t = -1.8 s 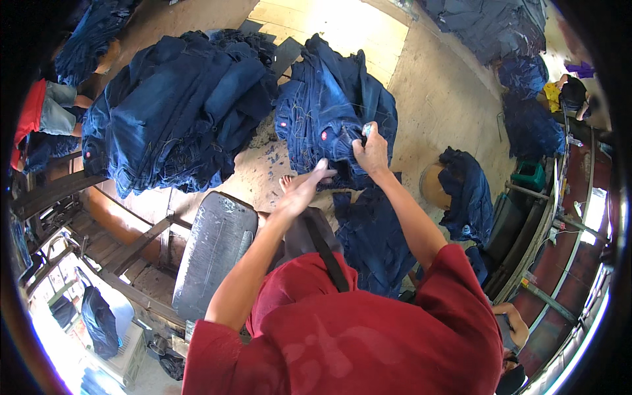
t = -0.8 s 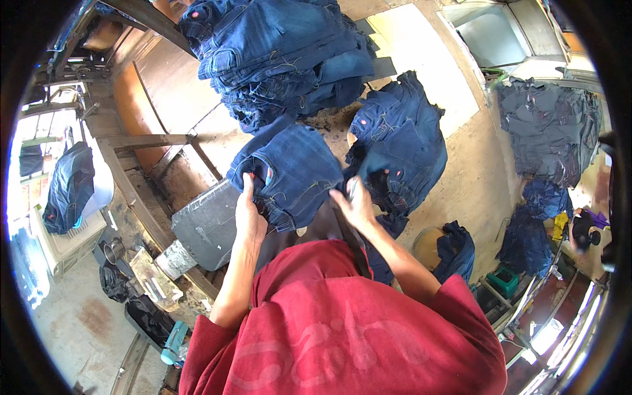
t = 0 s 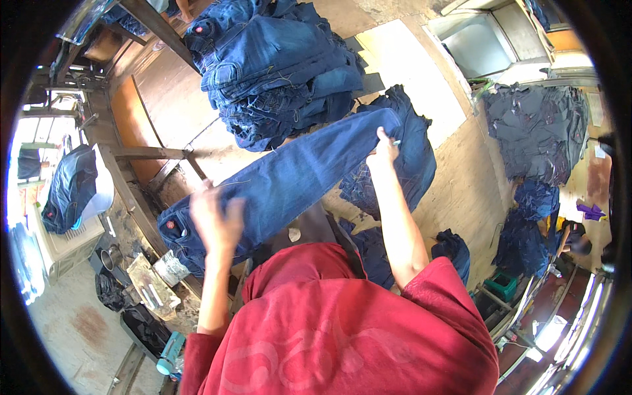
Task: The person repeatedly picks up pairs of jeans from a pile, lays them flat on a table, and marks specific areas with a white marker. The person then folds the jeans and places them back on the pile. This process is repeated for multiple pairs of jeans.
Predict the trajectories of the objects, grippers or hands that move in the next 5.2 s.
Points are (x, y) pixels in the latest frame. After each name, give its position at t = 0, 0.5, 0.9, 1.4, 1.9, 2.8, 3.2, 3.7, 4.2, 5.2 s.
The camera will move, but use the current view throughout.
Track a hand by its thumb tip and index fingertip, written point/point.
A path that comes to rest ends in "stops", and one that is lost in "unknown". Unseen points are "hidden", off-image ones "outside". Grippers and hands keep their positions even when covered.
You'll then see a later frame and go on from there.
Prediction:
blue jeans: (281, 186) (294, 179) (271, 184) (302, 169) (267, 213) (264, 205) (261, 203) (264, 202) (264, 203) (251, 201)
small white marker tool: (396, 143) (436, 133) (231, 222) (432, 104) (299, 191) (278, 198) (275, 190) (276, 188) (277, 190) (370, 180)
left hand: (237, 202)/(217, 187) (347, 194)/(344, 164) (359, 209)/(342, 180) (254, 202)/(235, 176) (295, 171)/(268, 146) (281, 136)/(274, 127) (280, 133)/(274, 124) (279, 133)/(274, 124) (279, 132)/(275, 124) (234, 156)/(224, 151)
right hand: (381, 125)/(383, 129) (406, 110)/(422, 137) (231, 217)/(227, 217) (402, 95)/(422, 115) (302, 198)/(301, 188) (281, 207)/(278, 198) (277, 200)/(275, 190) (277, 193)/(278, 195) (276, 191)/(276, 192) (356, 169)/(357, 181)

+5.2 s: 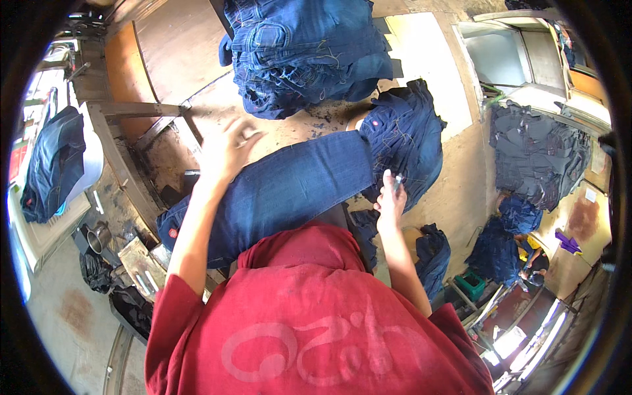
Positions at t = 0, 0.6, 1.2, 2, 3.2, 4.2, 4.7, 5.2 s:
blue jeans: (276, 190) (275, 195) (260, 199) (260, 186) (260, 183) (261, 187) stops
small white marker tool: (398, 184) (403, 150) (248, 216) (240, 197) (245, 196) (248, 202) (251, 205) (254, 207)
left hand: (262, 135)/(249, 127) (243, 196)/(228, 174) (240, 197)/(229, 183) (236, 189)/(231, 180) (237, 186)/(231, 180) stops
right hand: (388, 171)/(384, 181) (397, 142)/(403, 150) (252, 221)/(249, 213) (240, 204)/(240, 202) (245, 202)/(247, 204) (249, 212)/(249, 208) (252, 209)/(254, 212) (253, 209)/(255, 211)

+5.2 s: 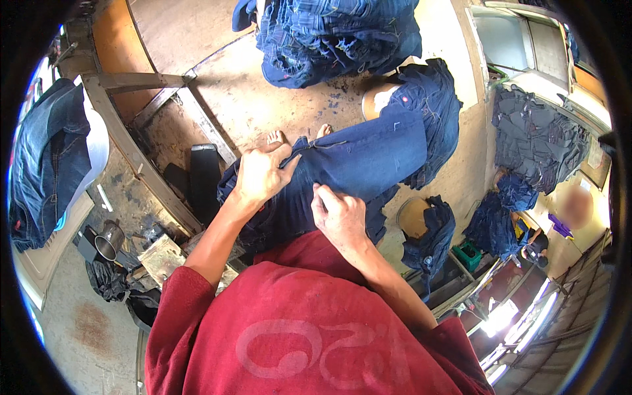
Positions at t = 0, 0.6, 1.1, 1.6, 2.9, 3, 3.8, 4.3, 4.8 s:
blue jeans: (328, 170) (330, 166) (321, 176) (323, 176) (331, 187) (335, 190) (332, 190) (327, 192) (321, 198)
small white marker tool: (317, 188) (318, 184) (333, 190) (385, 179) (330, 262) (343, 246) (339, 247) (344, 231) (329, 251)
left hand: (294, 159)/(284, 158) (295, 158)/(285, 156) (287, 163)/(266, 151) (251, 231)/(237, 231) (299, 246)/(297, 225) (301, 250)/(300, 224) (303, 247)/(297, 218) (305, 250)/(301, 219) (305, 251)/(303, 221)
right hand: (317, 190)/(319, 192) (317, 190)/(319, 188) (327, 193)/(326, 188) (384, 182)/(381, 176) (337, 254)/(347, 256) (341, 245)/(351, 248) (337, 248)/(344, 249) (344, 232)/(355, 232) (330, 253)/(334, 245)

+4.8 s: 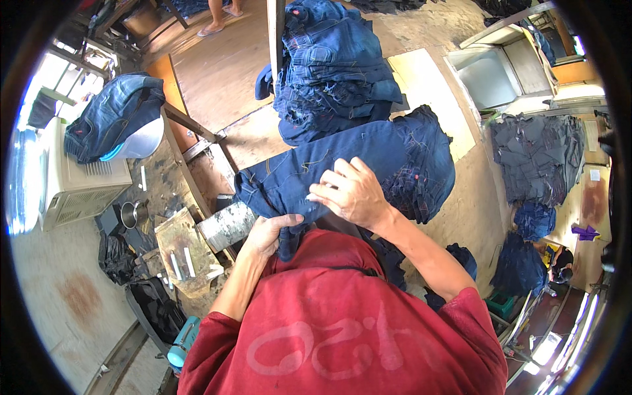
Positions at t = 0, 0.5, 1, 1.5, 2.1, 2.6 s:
small white marker tool: (313, 197) (308, 195) (314, 192) (313, 194) (380, 139) (380, 165)
left hand: (299, 221)/(298, 198) (300, 222)/(298, 197) (298, 220)/(293, 199) (297, 225)/(290, 200) (223, 197)/(197, 212) (338, 179)/(335, 177)
right hand: (314, 199)/(317, 192) (310, 197)/(315, 190) (316, 195)/(318, 185) (315, 195)/(316, 186) (372, 143)/(379, 136) (376, 161)/(380, 161)

